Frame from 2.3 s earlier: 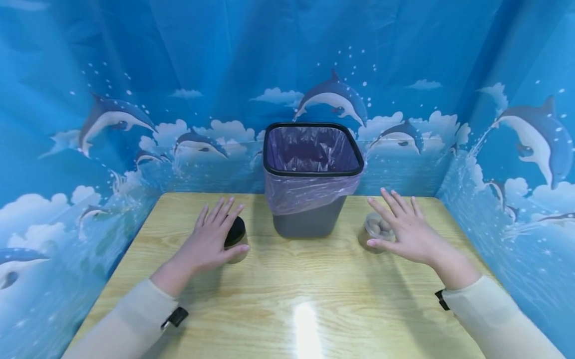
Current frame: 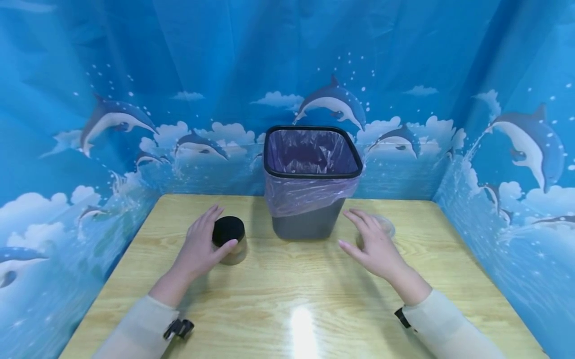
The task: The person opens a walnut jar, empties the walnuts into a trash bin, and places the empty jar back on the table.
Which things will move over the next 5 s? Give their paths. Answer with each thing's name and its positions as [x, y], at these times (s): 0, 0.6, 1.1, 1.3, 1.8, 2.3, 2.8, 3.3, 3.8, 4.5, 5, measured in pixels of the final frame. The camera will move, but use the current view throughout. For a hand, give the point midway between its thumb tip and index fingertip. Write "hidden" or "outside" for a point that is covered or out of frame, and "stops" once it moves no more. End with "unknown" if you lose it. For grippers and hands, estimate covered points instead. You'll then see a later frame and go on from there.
left hand: [228, 224] [225, 224] [223, 223] [222, 222] [221, 220] [219, 219] [217, 220] [217, 222] [217, 225] [218, 227] [219, 229]
right hand: [341, 227] [326, 232] [310, 232] [305, 232] [292, 233] [282, 233] [272, 235] [263, 234] [259, 234] [250, 236] [245, 237]

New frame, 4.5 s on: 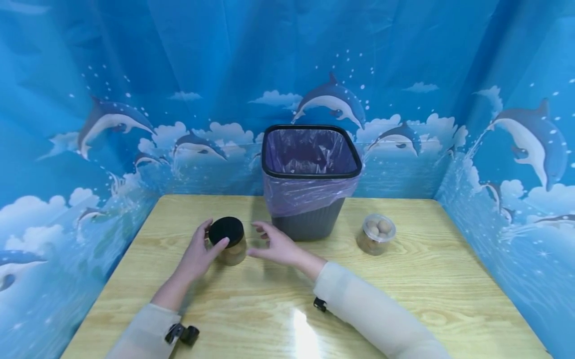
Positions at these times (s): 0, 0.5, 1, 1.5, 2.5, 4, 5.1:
clear plastic jar of walnuts: [233, 252] [232, 252] [233, 251] [233, 252] [236, 253] [251, 241] [267, 242]
black jar lid: [226, 231] [225, 232] [226, 232] [226, 232] [227, 233] [233, 231] [248, 236]
left hand: [217, 228] [218, 230] [221, 232] [222, 233] [222, 234] [228, 234] [244, 237]
right hand: [249, 237] [244, 238] [240, 237] [238, 237] [238, 238] [248, 236] [265, 243]

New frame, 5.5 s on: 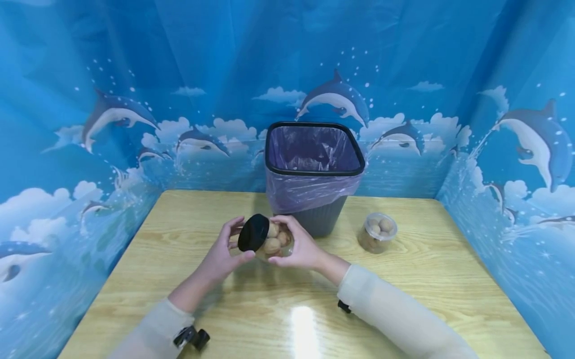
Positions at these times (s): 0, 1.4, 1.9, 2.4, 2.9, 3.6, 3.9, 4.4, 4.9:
left hand: [248, 232] [260, 235] [260, 234] [260, 231] [258, 232] [261, 238] stops

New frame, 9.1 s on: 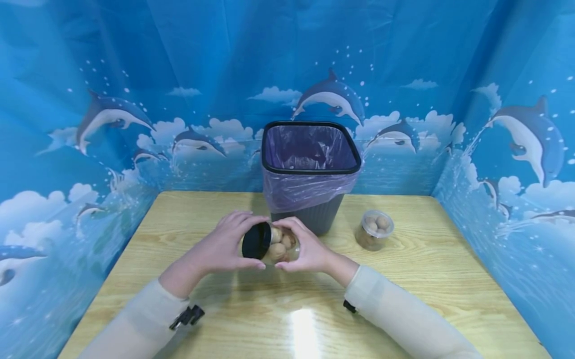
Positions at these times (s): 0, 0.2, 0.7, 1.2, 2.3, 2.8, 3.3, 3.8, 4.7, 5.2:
black jar lid: [256, 240] [256, 239] [255, 237] [254, 237] [256, 240] [255, 239] [254, 239] [254, 239] [247, 240] [243, 242]
left hand: [266, 242] [265, 240] [264, 235] [262, 231] [263, 240] [262, 238] [262, 236] [261, 234] [253, 230] [246, 231]

